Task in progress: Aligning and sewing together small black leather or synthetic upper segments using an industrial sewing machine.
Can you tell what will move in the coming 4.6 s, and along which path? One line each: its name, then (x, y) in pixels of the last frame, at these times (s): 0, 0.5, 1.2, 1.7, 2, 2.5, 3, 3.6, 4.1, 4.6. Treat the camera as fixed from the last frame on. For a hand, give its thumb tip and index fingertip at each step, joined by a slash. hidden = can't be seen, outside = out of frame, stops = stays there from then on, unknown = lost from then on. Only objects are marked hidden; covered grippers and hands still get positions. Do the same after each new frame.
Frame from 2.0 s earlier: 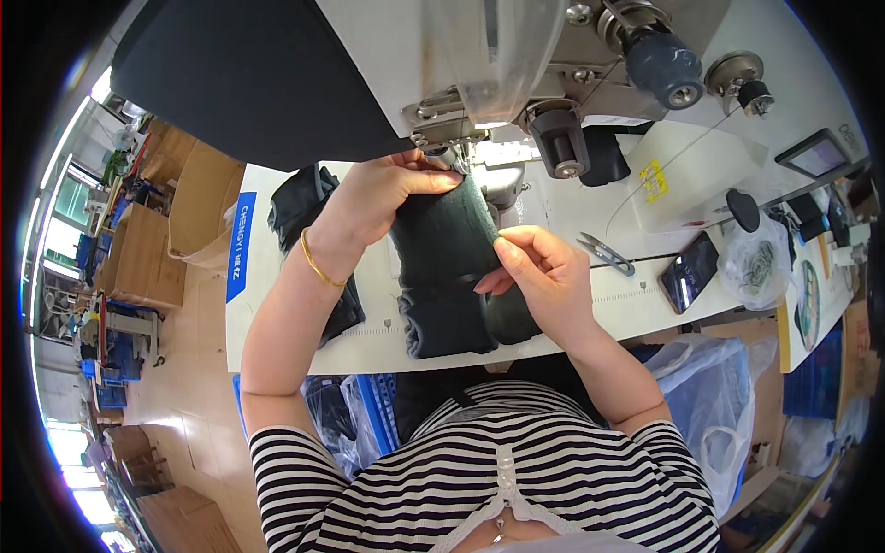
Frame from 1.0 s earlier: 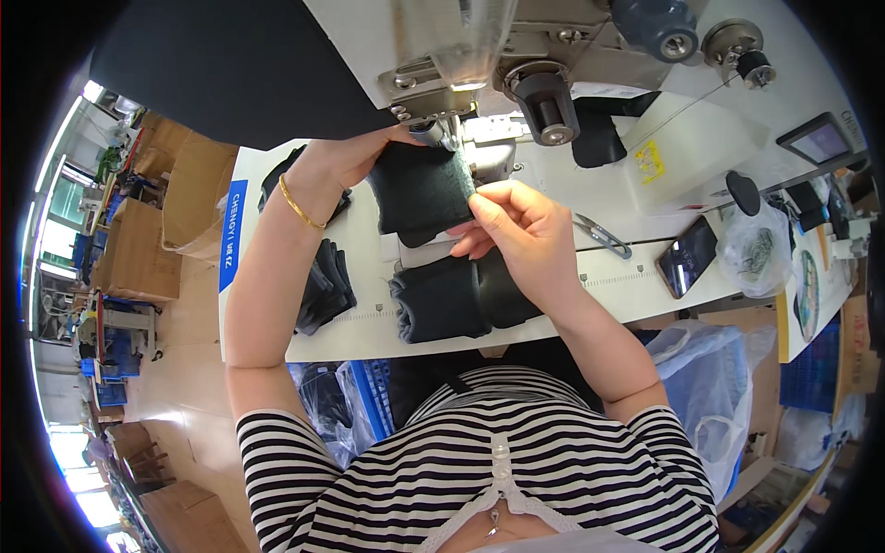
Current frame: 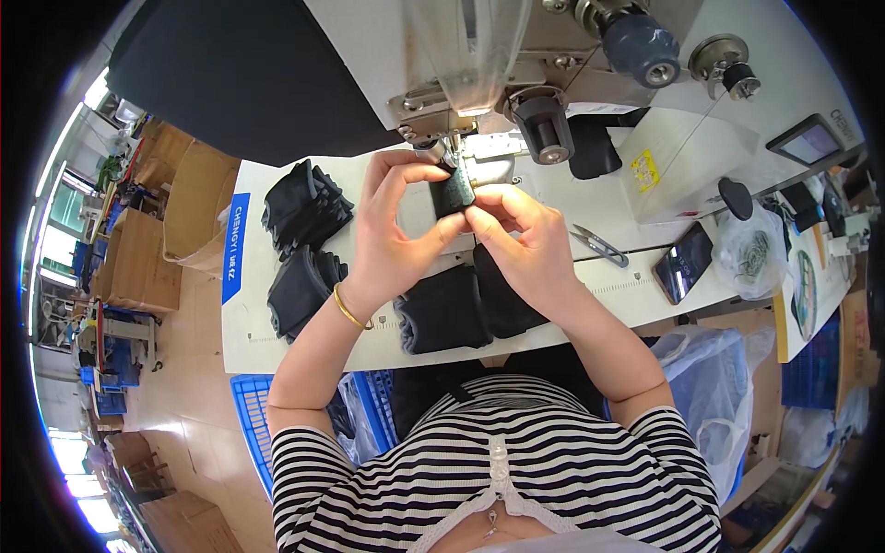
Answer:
black upper segment with grey edge: (449, 191) (448, 187) (437, 176) (431, 176) (444, 176) (443, 174) (439, 166) (447, 171) (432, 183) (296, 252)
left hand: (451, 219)/(441, 176) (459, 222)/(439, 178) (439, 223)/(452, 203) (437, 228)/(455, 208) (444, 218)/(457, 201) (433, 214)/(453, 200) (429, 200)/(448, 185) (433, 184)/(441, 165) (430, 182)/(422, 150) (293, 261)/(286, 224)
right hand: (473, 218)/(472, 201) (472, 213)/(466, 206) (477, 205)/(463, 219) (480, 198)/(466, 217) (478, 202)/(472, 222) (474, 197)/(469, 219) (481, 203)/(465, 216) (476, 221)/(464, 233) (499, 245)/(496, 248) (534, 275)/(552, 245)

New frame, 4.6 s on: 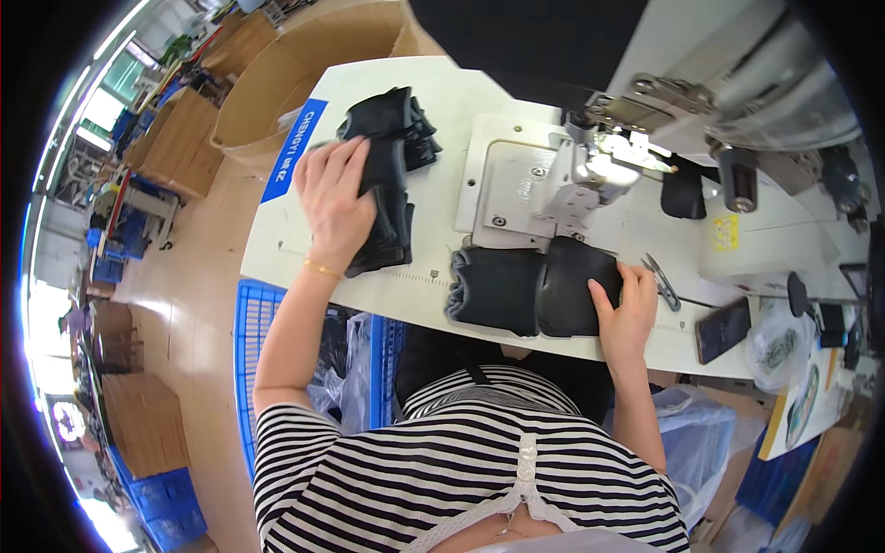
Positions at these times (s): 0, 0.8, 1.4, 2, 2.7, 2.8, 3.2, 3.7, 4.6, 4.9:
black upper segment with grey edge: (379, 177) (385, 210) stops
black upper segment with grey edge: (495, 289) (495, 289) (525, 305) (554, 287) (560, 290) (561, 287) (556, 268) (543, 231) (548, 207) (539, 204)
plain black leather piece: (577, 288) (579, 289) (640, 273) (615, 301) hidden hidden hidden hidden hidden hidden
left hand: (360, 186)/(369, 144) (527, 274)/(528, 252) (525, 294)/(528, 288) (558, 270)/(556, 262) (562, 265)/(563, 257) (560, 258)/(560, 249) (544, 226)/(542, 218) (559, 181)/(560, 177) (560, 155)/(565, 148) (561, 145)/(563, 139)
right hand: (593, 287)/(620, 265) (596, 288)/(620, 264) (643, 286)/(650, 278) (583, 285)/(584, 273) (581, 279)/(585, 267) (582, 277)/(585, 263) (587, 286)/(590, 274) (585, 253)/(573, 250) (595, 226)/(581, 226) (587, 220)/(572, 216)

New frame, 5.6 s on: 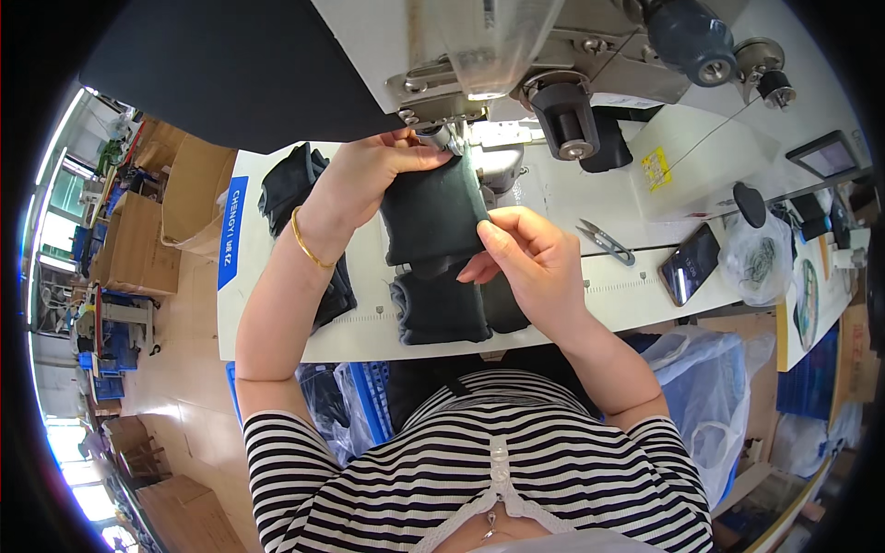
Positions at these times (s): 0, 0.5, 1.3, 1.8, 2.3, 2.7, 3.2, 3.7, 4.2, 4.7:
black upper segment with grey edge: (433, 212) (426, 198) (448, 191) (448, 172) (448, 171) (447, 168) (448, 169) (451, 160) stops
left hand: (436, 153)/(444, 142) (429, 140)/(436, 118) (463, 207)/(442, 163) (452, 207)/(468, 193) (449, 221)/(470, 202) (456, 218)/(470, 202) (440, 212)/(458, 196) (432, 193)/(450, 171) (433, 181)/(447, 154) (436, 173)/(445, 153)
right hand: (484, 228)/(472, 233) (478, 205)/(466, 210) (483, 205)/(474, 193) (484, 209)/(482, 217) (493, 197)/(477, 217) (487, 199)/(480, 221) (481, 198)/(473, 218) (480, 191)/(464, 209) (477, 203)/(464, 219) (476, 210)/(464, 226)

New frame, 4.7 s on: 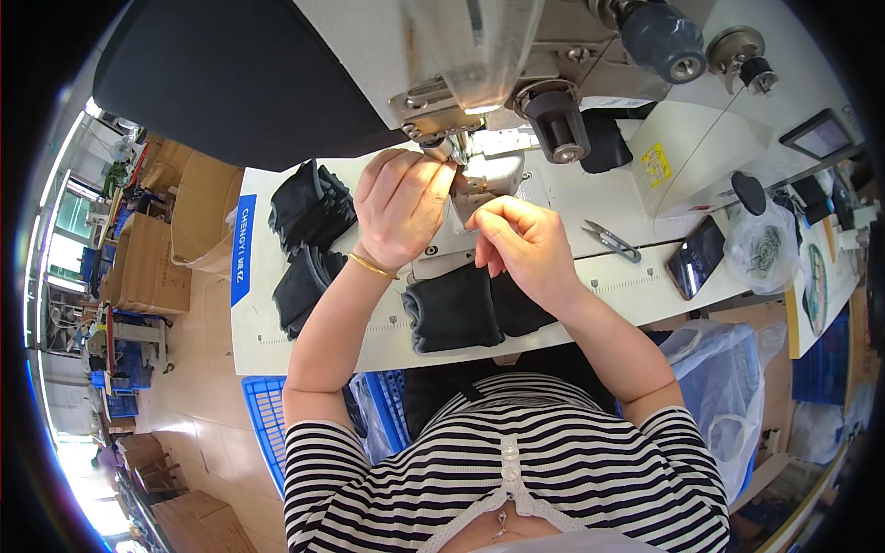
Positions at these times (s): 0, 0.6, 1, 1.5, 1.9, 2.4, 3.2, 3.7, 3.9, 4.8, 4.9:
black upper segment with grey edge: (451, 166) (452, 170) (404, 173) (304, 288) stops
black upper segment with grey edge: (454, 310) (454, 310) (454, 310) (454, 310) (454, 310) (460, 309) (468, 314) (476, 312) (479, 311) (474, 297) (473, 281)
plain black leather piece: (523, 304) (523, 304) (523, 304) (523, 304) (523, 275) (541, 268) (510, 307) hidden hidden hidden hidden
left hand: (441, 183)/(448, 163) (443, 179)/(451, 167) (381, 194)/(392, 155) (357, 310)/(337, 279) (475, 285)/(466, 264) (467, 291)/(455, 273) (474, 287)/(465, 279) (473, 278)/(466, 273) (481, 277)/(474, 265) (465, 261)/(464, 250) (451, 248)/(447, 237)
right hand: (482, 217)/(471, 233) (487, 246)/(481, 255) (546, 277)/(563, 244) (555, 272)/(561, 245) (576, 258)/(581, 251) (585, 254)/(587, 243) (506, 289)/(497, 270) (506, 288)/(500, 271) (504, 281)/(501, 269) stops

